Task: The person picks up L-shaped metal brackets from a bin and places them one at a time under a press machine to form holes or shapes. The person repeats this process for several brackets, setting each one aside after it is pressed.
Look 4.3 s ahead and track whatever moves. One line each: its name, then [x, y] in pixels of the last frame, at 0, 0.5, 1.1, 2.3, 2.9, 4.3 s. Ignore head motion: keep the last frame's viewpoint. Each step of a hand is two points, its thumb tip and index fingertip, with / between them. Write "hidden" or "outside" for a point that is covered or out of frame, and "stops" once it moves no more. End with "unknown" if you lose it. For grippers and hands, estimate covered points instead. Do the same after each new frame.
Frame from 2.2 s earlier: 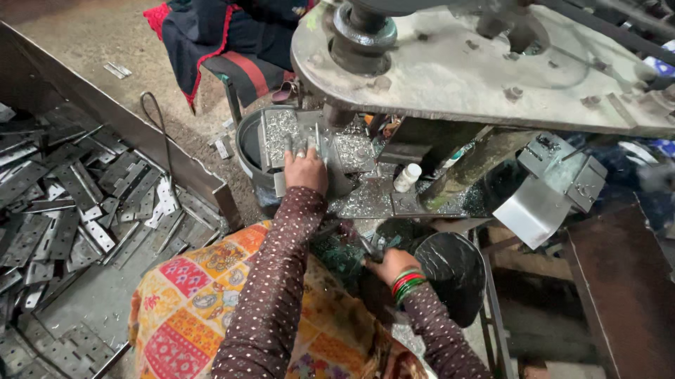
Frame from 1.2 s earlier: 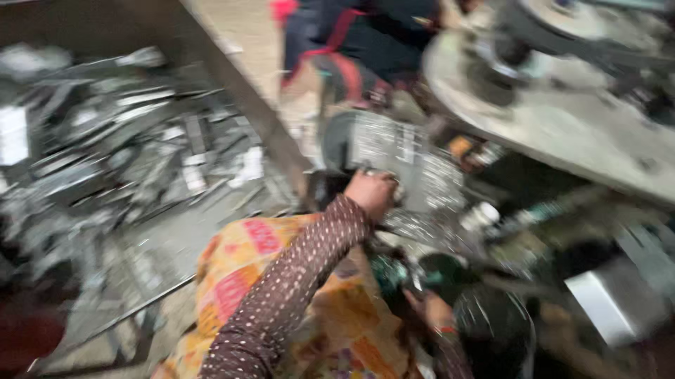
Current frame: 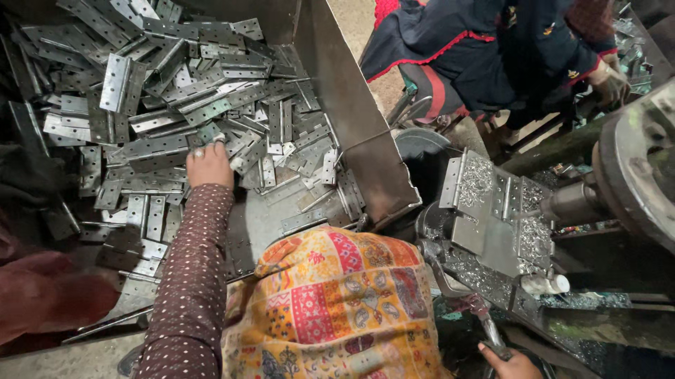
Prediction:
metal press lever handle: [491, 333] [491, 332] [491, 333] [483, 333] [453, 334] [474, 332]
perforated steel hinge bracket: [207, 137] [205, 136] [211, 145] [499, 235] [493, 225] [501, 204]
left hand: [222, 163]/[219, 150] [213, 160]/[213, 152] [207, 161]/[205, 153] [510, 279]/[494, 257] [486, 256]/[485, 242] [488, 230]/[485, 229]
right hand: [477, 344]/[491, 365] [479, 345]/[495, 364] [480, 346]/[494, 363] [475, 350]/[491, 364] [449, 341]/[463, 348] [465, 351]/[478, 362]

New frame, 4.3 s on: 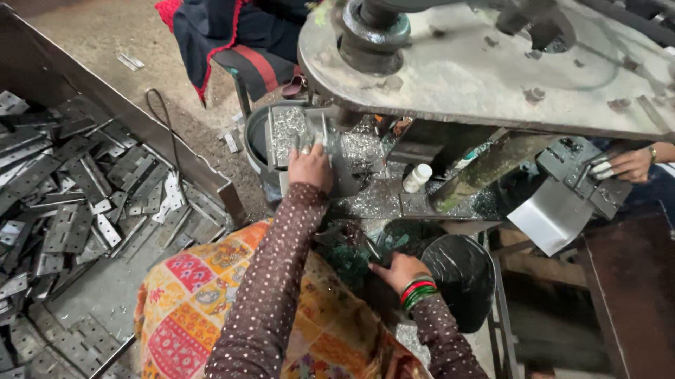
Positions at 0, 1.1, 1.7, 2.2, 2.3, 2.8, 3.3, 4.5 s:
metal press lever handle: [374, 249] [375, 253] [373, 250] [369, 262] [368, 260] [367, 261] [364, 263] [384, 245]
perforated steel hinge bracket: [320, 137] [339, 182] [329, 175] [325, 160] [323, 160] [320, 151] [321, 143] hidden
perforated steel hinge bracket: [76, 228] [76, 228] [76, 228] [76, 228] [76, 228] [76, 228] [76, 228] [101, 222]
left hand: [323, 165]/[323, 165] [344, 185]/[328, 180] [341, 211]/[336, 199] [332, 189]/[328, 175] [330, 188]/[328, 179] [329, 176]/[326, 173] [325, 165]/[323, 163] [103, 232]/[81, 220]
right hand: [372, 270]/[392, 270] [371, 269]/[387, 270] [368, 267]/[388, 267] [365, 270]/[382, 271] [365, 271]/[382, 272] [362, 273]/[380, 269] [360, 274]/[378, 272] [382, 259]/[401, 268]

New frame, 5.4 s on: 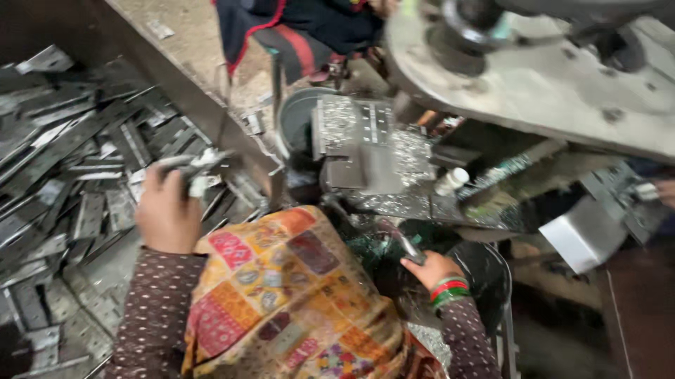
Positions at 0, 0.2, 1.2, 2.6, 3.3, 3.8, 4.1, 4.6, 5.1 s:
metal press lever handle: [408, 247] [406, 250] [394, 255] [401, 250] [398, 264] [398, 251] [398, 248] [394, 252] [394, 255]
perforated steel hinge bracket: [200, 166] [346, 156] [381, 153] [376, 137] [377, 128] [373, 125] [371, 119] [372, 124] [376, 127]
left hand: [190, 194]/[186, 174] [321, 179]/[326, 150] [374, 184]/[371, 176] [368, 161]/[366, 162] [368, 153]/[368, 153] stops
right hand: [404, 261]/[421, 266] [402, 263]/[421, 268] [388, 266]/[401, 265] [399, 268]/[416, 271] [396, 269]/[410, 272] [396, 267]/[410, 271] [395, 259]/[412, 262] [389, 269]/[406, 282] [391, 271]/[403, 275]

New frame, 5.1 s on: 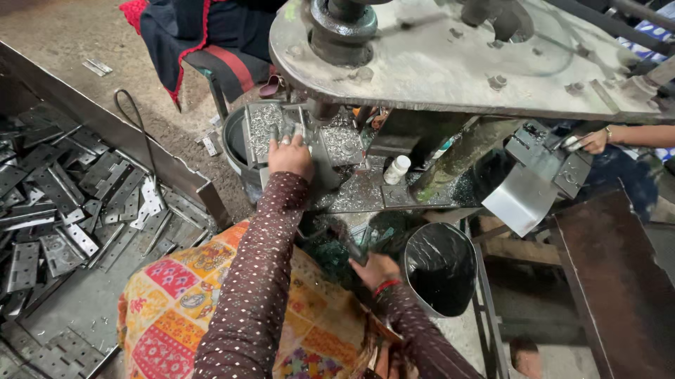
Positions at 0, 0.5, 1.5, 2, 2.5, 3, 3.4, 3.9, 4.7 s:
perforated steel hinge bracket: [298, 126] [303, 144] [309, 169] [304, 155] [304, 154] [304, 148] [303, 143] [300, 137] [272, 170]
left hand: [302, 151]/[302, 154] [312, 173]/[313, 171] [325, 191]/[305, 178] [314, 173]/[309, 164] [315, 178]/[311, 174] [318, 167]/[311, 163] [313, 165]/[310, 164] [307, 167]/[306, 168] [273, 179]/[273, 173]
right hand: [352, 265]/[366, 267] [355, 260]/[378, 266] [355, 255]/[377, 255] [349, 259]/[371, 265] [355, 252]/[371, 252] [358, 258]/[379, 260] [352, 257]/[367, 255] [350, 262]/[364, 260] [356, 258]/[368, 256]

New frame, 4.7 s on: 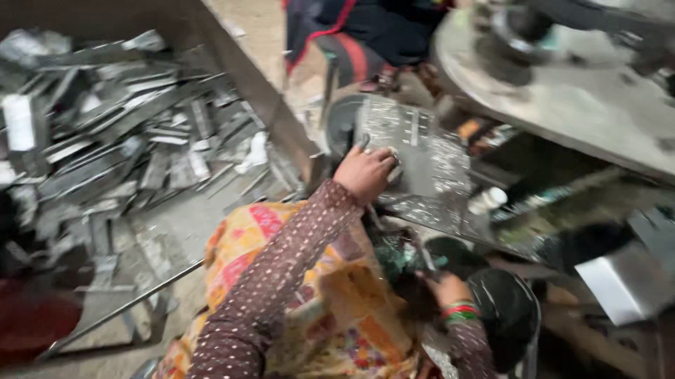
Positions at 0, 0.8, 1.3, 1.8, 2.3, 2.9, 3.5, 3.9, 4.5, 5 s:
metal press lever handle: [427, 261] [447, 264] [447, 264] [438, 261] [437, 261] [435, 261] [429, 270] [420, 271] stops
perforated steel hinge bracket: hidden [194, 169] [201, 168] [226, 166] [433, 182] [420, 164] [421, 162] [425, 152] [422, 143] [424, 131]
left hand: [382, 172]/[383, 166] [212, 187]/[208, 182] [222, 197]/[218, 185] [202, 179]/[200, 164] [425, 196]/[428, 187] [413, 191]/[410, 180] [414, 189]/[414, 179] [416, 178]/[412, 173] [410, 170]/[408, 167] [412, 162]/[410, 162]
right hand: [420, 276]/[431, 280] [438, 275]/[459, 282] [438, 276]/[458, 284] [432, 273]/[452, 281] [429, 274]/[448, 286] [427, 274]/[446, 285] [424, 278]/[439, 288] [415, 280]/[430, 290] stops

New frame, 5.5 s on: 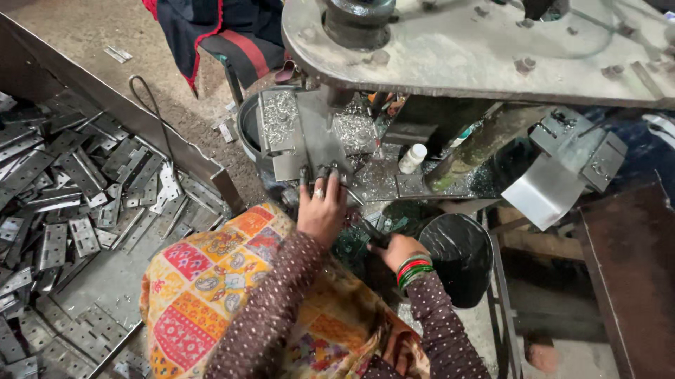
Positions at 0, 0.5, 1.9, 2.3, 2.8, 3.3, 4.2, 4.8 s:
metal press lever handle: [372, 232] [371, 236] [366, 244] [368, 237] [371, 232] [368, 232] [382, 226] [386, 228]
perforated steel hinge bracket: [330, 179] [314, 148] [318, 135] [312, 135] [313, 126] [309, 121] hidden hidden
perforated steel hinge bracket: [83, 236] [83, 236] [83, 236] [83, 236] [83, 236] [83, 236] [48, 254] [31, 261]
left hand: [340, 205]/[338, 182] [325, 170]/[324, 156] [328, 159]/[321, 152] [321, 160]/[319, 155] [319, 148]/[317, 147] [319, 147]/[315, 148] [91, 232]/[90, 225] [51, 269]/[25, 266]
right hand: [368, 249]/[390, 250] [367, 251]/[389, 253] [364, 258]/[378, 260] [368, 254]/[390, 257] [369, 249]/[390, 251] [367, 246]/[387, 251] [379, 243]/[399, 247] [382, 244]/[401, 249]

